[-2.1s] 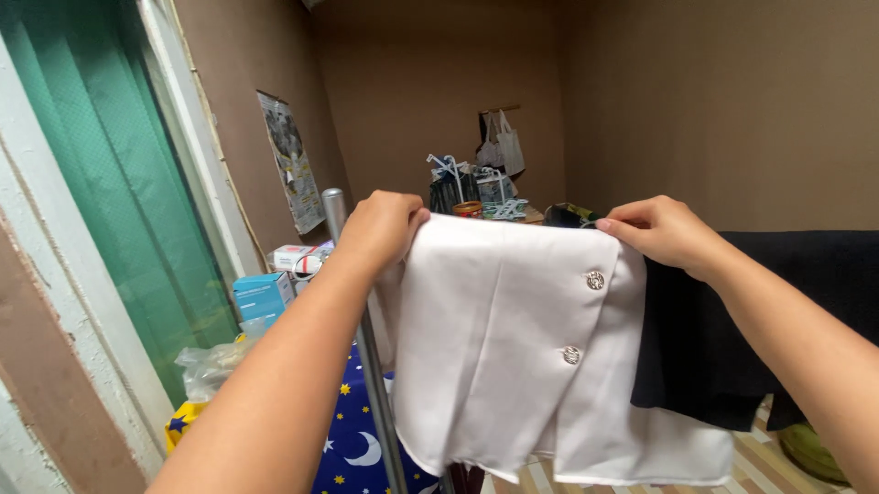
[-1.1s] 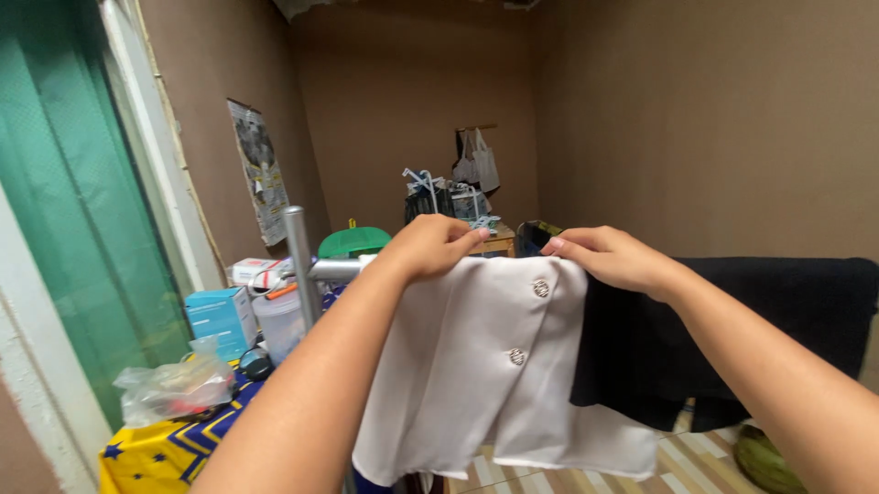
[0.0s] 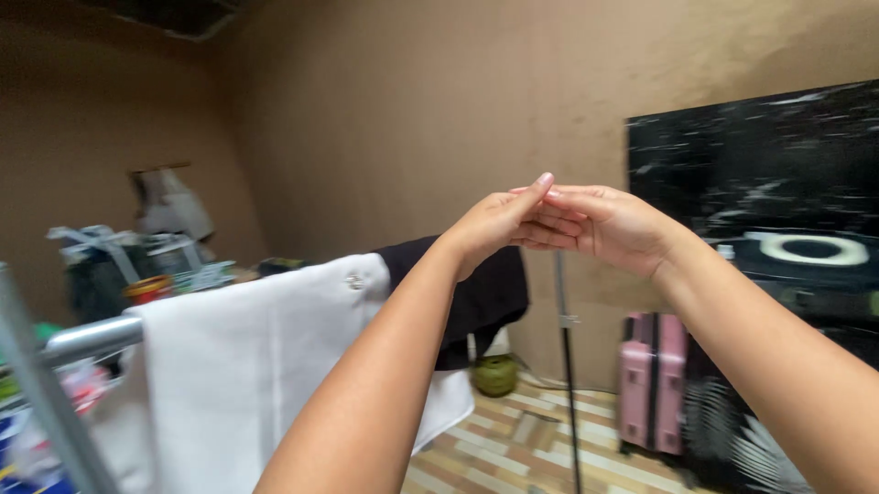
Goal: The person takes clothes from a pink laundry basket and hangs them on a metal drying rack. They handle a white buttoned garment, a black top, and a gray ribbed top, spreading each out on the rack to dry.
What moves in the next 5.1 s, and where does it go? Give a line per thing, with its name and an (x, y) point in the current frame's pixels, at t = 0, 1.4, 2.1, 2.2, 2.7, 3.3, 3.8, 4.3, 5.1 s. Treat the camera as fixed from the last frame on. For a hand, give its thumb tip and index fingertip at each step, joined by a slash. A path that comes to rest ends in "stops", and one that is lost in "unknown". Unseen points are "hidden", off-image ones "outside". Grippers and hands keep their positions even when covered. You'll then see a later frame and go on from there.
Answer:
left hand: (546, 172)/(571, 217) outside outside outside outside outside outside outside outside
right hand: (545, 189)/(519, 190) outside outside outside outside outside outside outside outside

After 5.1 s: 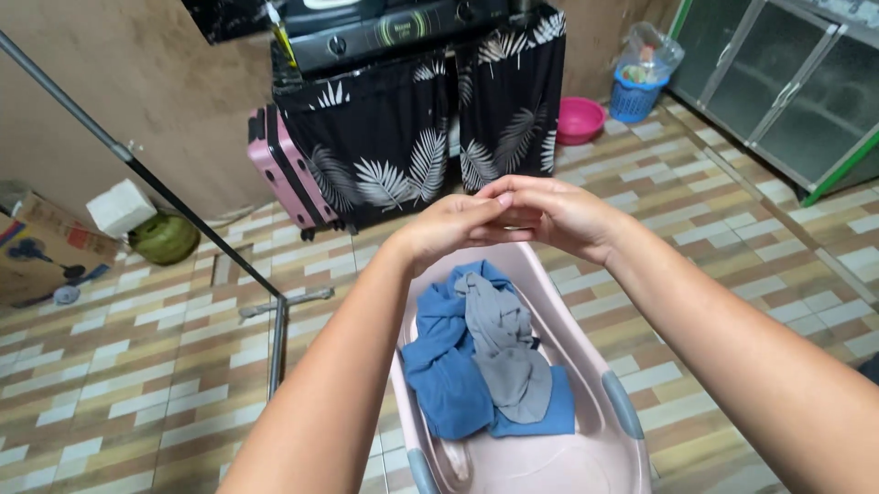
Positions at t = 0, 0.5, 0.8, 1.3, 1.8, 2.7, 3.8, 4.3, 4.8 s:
gray ribbed cardigan: (504, 346) (504, 346) (504, 346) (504, 346) (504, 346) (504, 346) (542, 290) (530, 285) (493, 248)
left hand: (506, 198)/(521, 213) (525, 274)/(532, 279) (527, 311)/(531, 308) (547, 333)/(549, 331) (540, 340)/(541, 340) (539, 352)/(531, 351) (513, 336)/(519, 348) (492, 313)/(495, 264) (444, 178)/(456, 154)
right hand: (509, 199)/(483, 193) (523, 272)/(501, 264) (525, 304)/(508, 296) (543, 325)/(529, 319) (546, 334)/(534, 330) (542, 353)/(528, 343) (540, 354)/(521, 340) (515, 245)/(490, 239) (523, 115)/(505, 109)

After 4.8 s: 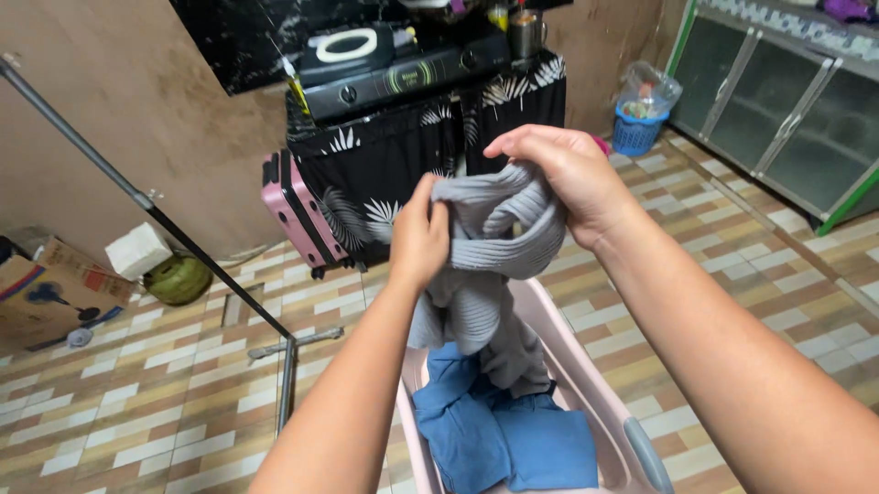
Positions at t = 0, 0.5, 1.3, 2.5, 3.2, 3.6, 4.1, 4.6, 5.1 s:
gray ribbed cardigan: (483, 274) (477, 230) (487, 218) (454, 257) (484, 232) (477, 261) (480, 266) (465, 279) (469, 276)
left hand: (439, 206)/(451, 183) (435, 78)/(461, 45) (452, 79)/(451, 64) (453, 83)/(440, 112) (452, 114)/(448, 114) (432, 88)/(445, 107) (485, 144)/(470, 146) (438, 115)/(442, 126) (452, 102)/(446, 112)
right hand: (510, 146)/(493, 140) (483, 127)/(475, 99) (493, 59)/(476, 54) (482, 138)/(446, 109) outside/(520, 15) (437, 104)/(456, 53) (545, 63)/(526, 64) (500, 102)/(510, 69) (457, 117)/(448, 129)

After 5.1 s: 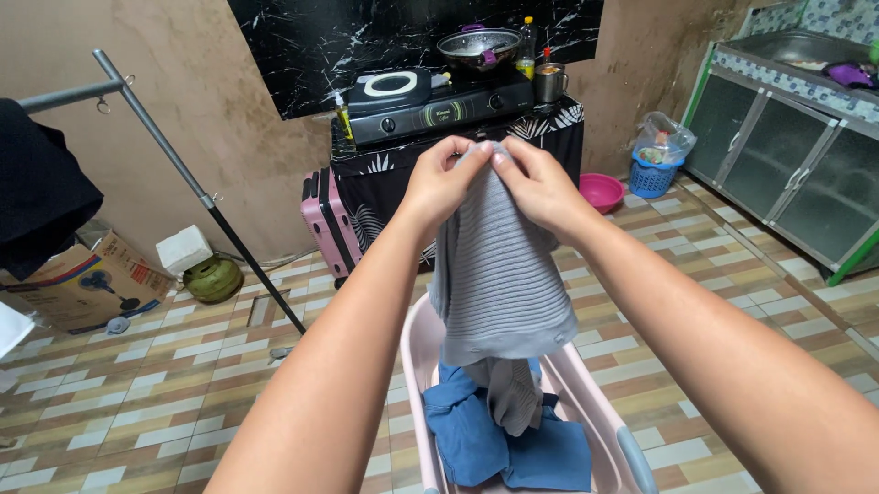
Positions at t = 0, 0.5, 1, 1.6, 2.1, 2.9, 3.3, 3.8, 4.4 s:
gray ribbed cardigan: (500, 274) (517, 268) (486, 263) (523, 261) (516, 286) (500, 248) (498, 263) (520, 278) (506, 273)
left hand: (491, 149)/(485, 156) (482, 153)/(480, 145) (471, 128)/(477, 128) (510, 194)/(492, 161) (521, 184)/(515, 207) (467, 127)/(479, 137) (445, 150)/(446, 151) (506, 150)/(482, 102) (489, 111)/(491, 111)
right hand: (495, 161)/(487, 169) (507, 148)/(500, 146) (517, 216)/(515, 192) (521, 124)/(521, 115) (503, 148)/(501, 150) (530, 190)/(523, 183) (555, 138)/(539, 120) (526, 165)/(515, 147) (506, 195)/(508, 177)

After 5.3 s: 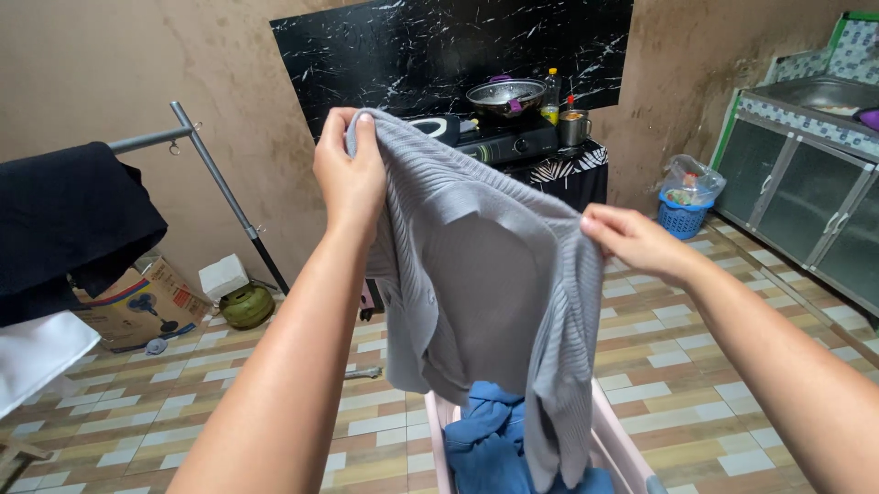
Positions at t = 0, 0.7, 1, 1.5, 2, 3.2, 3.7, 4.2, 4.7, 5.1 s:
gray ribbed cardigan: (488, 288) (525, 297) (523, 302) (511, 306) (515, 319) (514, 294) (489, 293) (509, 292) (488, 304) (510, 294)
left hand: (364, 121)/(373, 119) (421, 189)/(431, 188) (417, 195)/(430, 198) (534, 220)/(507, 144) (485, 173)/(494, 154) (458, 134)/(469, 129) (450, 139)/(473, 161) (410, 132)/(436, 147) (476, 142)/(497, 166) (466, 132)/(487, 147)
right hand: (580, 226)/(574, 241) (577, 157)/(579, 156) (587, 197)/(579, 149) (518, 181)/(538, 148) (507, 217)/(514, 173) (523, 199)/(527, 187) (535, 239)/(519, 221) (606, 252)/(574, 236) (520, 218)/(509, 195) (555, 168)/(538, 181)

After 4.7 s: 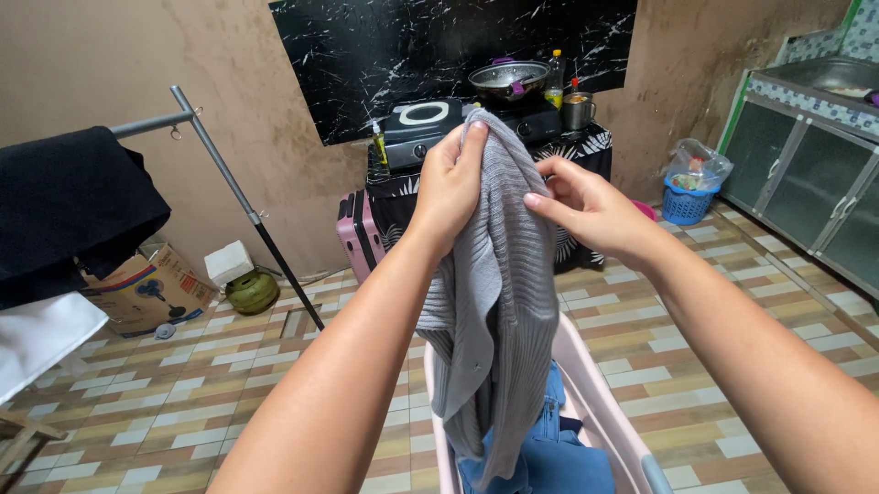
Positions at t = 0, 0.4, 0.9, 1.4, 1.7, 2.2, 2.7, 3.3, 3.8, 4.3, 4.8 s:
gray ribbed cardigan: (492, 288) (515, 279) (535, 288) (522, 253) (522, 240) (523, 241) (497, 223) (433, 197) (322, 157) (211, 151) (51, 198)
left hand: (480, 125)/(501, 149) (470, 114)/(491, 130) (483, 134)/(499, 151) (444, 175)/(439, 144) (412, 145)/(426, 141) (422, 165)/(416, 189) (372, 93)/(381, 122) outside/(291, 26) outside outside outside
right hand: (525, 202)/(513, 180) (560, 151)/(543, 164) (551, 144)/(538, 135) (569, 67)/(549, 56) (580, 44)/(563, 38) (609, 26)/(592, 17) (589, 14)/(569, 11) outside outside outside outside

